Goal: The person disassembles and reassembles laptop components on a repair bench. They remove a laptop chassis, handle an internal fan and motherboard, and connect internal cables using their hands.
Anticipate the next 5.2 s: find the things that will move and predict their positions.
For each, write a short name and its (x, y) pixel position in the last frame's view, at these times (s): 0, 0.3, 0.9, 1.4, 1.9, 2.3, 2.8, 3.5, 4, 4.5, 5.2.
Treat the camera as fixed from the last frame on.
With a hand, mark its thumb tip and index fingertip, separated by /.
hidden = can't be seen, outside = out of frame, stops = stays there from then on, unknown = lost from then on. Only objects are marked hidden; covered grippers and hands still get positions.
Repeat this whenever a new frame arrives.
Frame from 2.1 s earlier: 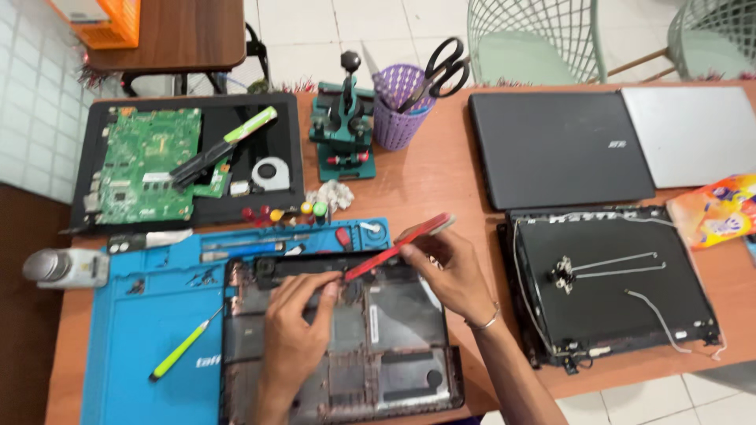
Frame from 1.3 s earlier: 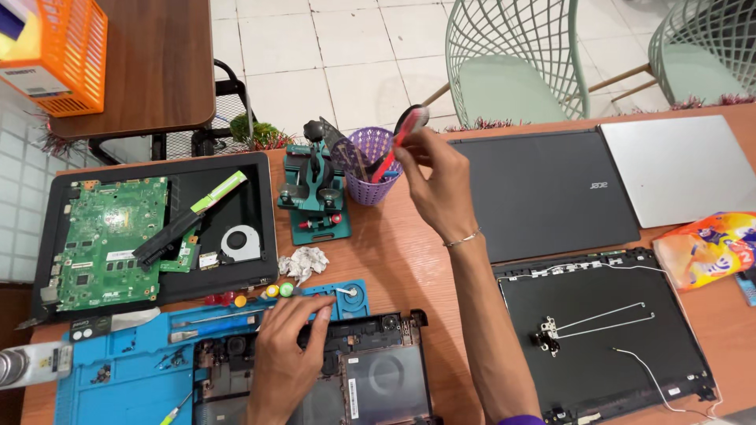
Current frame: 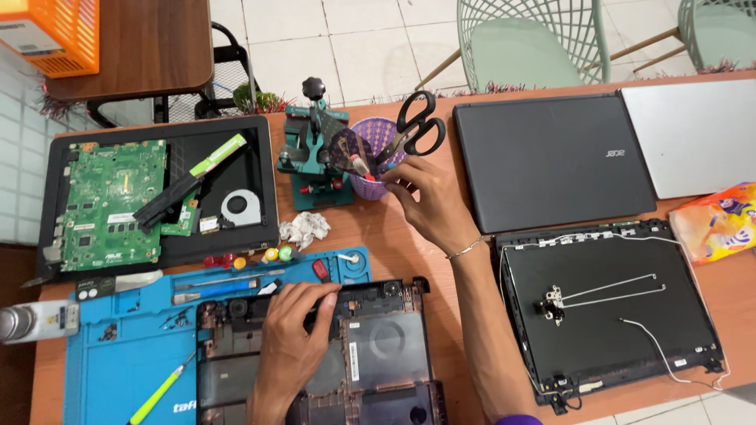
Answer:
laptop bottom chassis: (317, 368) (317, 368) (317, 368) (324, 370) (331, 370) (343, 354) (348, 354) (321, 370) (288, 377) (279, 364) (224, 378)
left hand: (333, 297)/(334, 290) (317, 309)/(320, 299) (286, 340)/(288, 330) (213, 369)/(205, 346) (203, 414)/(189, 384) (215, 407)/(202, 376) (219, 399)/(207, 363) outside/(152, 394) outside outside/(64, 406) outside
right hand: (386, 185)/(386, 178) (394, 181)/(403, 167) (364, 205)/(390, 160) (426, 289)/(427, 258) (416, 354)/(423, 308) (429, 337)/(434, 293) (435, 333)/(443, 288) (415, 340)/(411, 304) (370, 345)/(374, 300) (361, 337)/(361, 303) (306, 309)/(327, 263)

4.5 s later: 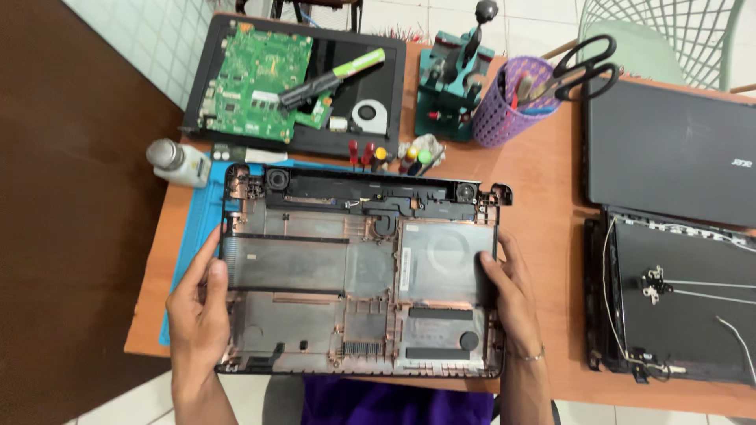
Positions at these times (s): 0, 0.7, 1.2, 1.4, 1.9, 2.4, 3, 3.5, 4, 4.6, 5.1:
laptop bottom chassis: (360, 275) (323, 240) (264, 96) (274, 54) (290, 99) (289, 98) (291, 99) (277, 68) (282, 90) (293, 104) (293, 105)
left hand: (220, 264)/(216, 233) (108, 170)/(123, 143) outside outside (136, 19)/(147, 6) (152, 7)/outside (158, 13)/(149, 1) outside (153, 47)/(144, 19) (124, 66)/(139, 27) (136, 42)/(133, 28)
right hand: (482, 257)/(481, 230) (479, 200)/(488, 172) (422, 20)/(435, 16) outside (368, 66)/(397, 59) (363, 71)/(402, 50) (361, 74)/(404, 60) (371, 37)/(400, 14) (367, 69)/(388, 54) (351, 81)/(385, 68) (359, 86)/(395, 68)

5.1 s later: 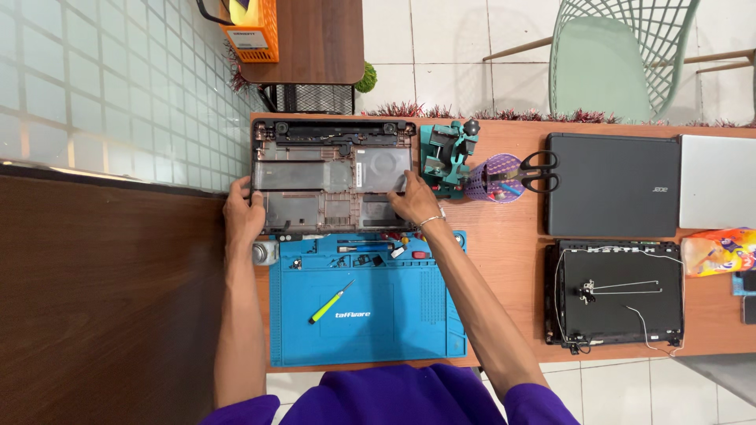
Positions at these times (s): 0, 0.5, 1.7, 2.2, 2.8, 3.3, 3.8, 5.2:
laptop bottom chassis: (334, 176) (335, 175) (332, 160) stops
black Acer laptop: (612, 185) (612, 185) (612, 185) (612, 185) (605, 170) (600, 175) (622, 174) (515, 325)
left hand: (256, 193)/(247, 177) (255, 194)/(241, 178) (451, 276)/(448, 289) (551, 255)/(549, 249) (556, 189)/(544, 175) (567, 187)/(545, 176) (590, 181)/(571, 168) (452, 347)/(438, 327)
right hand: (390, 194)/(410, 169) (398, 192)/(413, 168) (561, 281)/(537, 275) (677, 274)/(670, 265) (685, 197)/(705, 187) (677, 190)/(689, 186) (708, 197)/(714, 190) (599, 334)/(585, 314)

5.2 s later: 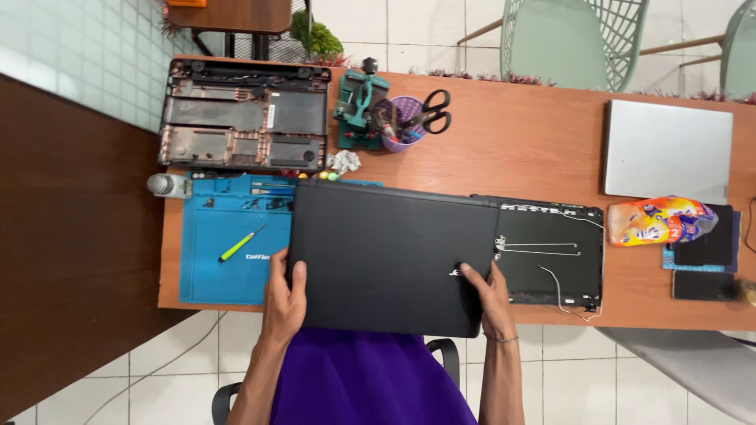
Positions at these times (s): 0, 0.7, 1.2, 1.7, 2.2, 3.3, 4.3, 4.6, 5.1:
black Acer laptop: (390, 260) (328, 259) (327, 253) (329, 252) (333, 253) (331, 250) stops
left hand: (299, 262)/(297, 248) (259, 263)/(253, 254) (260, 254)/(254, 248) (265, 244)/(254, 248) (265, 243)/(254, 249) (253, 232)/(251, 244) (264, 235)/(257, 245) (262, 236)/(255, 243) (256, 236)/(253, 240)
right hand: (464, 266)/(464, 253) (384, 257)/(393, 247) (394, 241)/(399, 251) (396, 241)/(403, 252) (399, 242)/(410, 252) (400, 239)/(409, 242) (403, 239)/(412, 241) stops

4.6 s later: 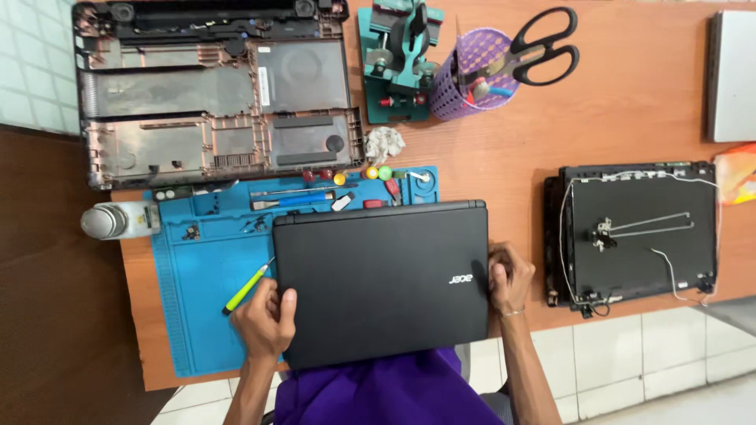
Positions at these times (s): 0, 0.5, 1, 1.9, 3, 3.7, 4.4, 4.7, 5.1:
black Acer laptop: (383, 283) (385, 281) (385, 287) (387, 271) (388, 283) (385, 288) (387, 290) (391, 298) (389, 297)
lime green screwdriver: (248, 287) (248, 287) (248, 287) (223, 293) (242, 313) stops
left hand: (290, 288)/(281, 297) (281, 287)/(276, 291) (286, 281)/(279, 293) (226, 304)/(220, 303) (287, 283)/(274, 263) (289, 284)/(274, 264) (403, 366)/(391, 305) (420, 371)/(427, 319) (417, 369)/(421, 327)
right hand: (497, 261)/(489, 251) (490, 261)/(493, 253) (484, 263)/(489, 258) (480, 232)/(482, 228) (484, 234)/(485, 225) (481, 238)/(480, 223) (457, 320)/(497, 248) (455, 359)/(489, 266) (460, 370)/(481, 281)

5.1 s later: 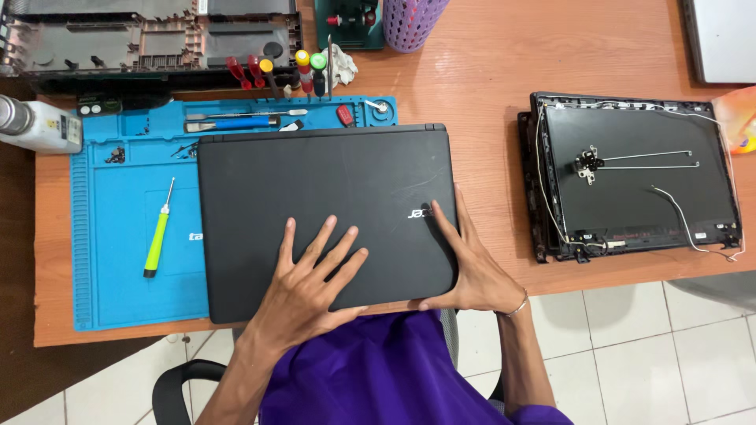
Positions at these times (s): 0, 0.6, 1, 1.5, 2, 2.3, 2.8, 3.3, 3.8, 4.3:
black Acer laptop: (327, 222) (330, 224) (331, 223) (325, 222) (318, 200) (313, 183) (314, 180) (321, 189) (312, 176) (313, 171)
left hand: (364, 313)/(364, 252) (361, 316)/(358, 272) (363, 311)/(361, 273) (359, 298)/(361, 262) (368, 264)/(355, 221) (356, 218)/(343, 190) (360, 216)/(345, 187) (370, 242)/(353, 205) (358, 200)/(337, 179) (360, 188)/(327, 184)
right hand: (419, 318)/(435, 204) (442, 316)/(457, 196) (435, 303)/(469, 186) (450, 292)/(452, 230) (434, 283)/(446, 246) (435, 284)/(449, 215) (437, 285)/(449, 210) (406, 254)/(427, 215) (392, 254)/(445, 189) (392, 254)/(446, 185)

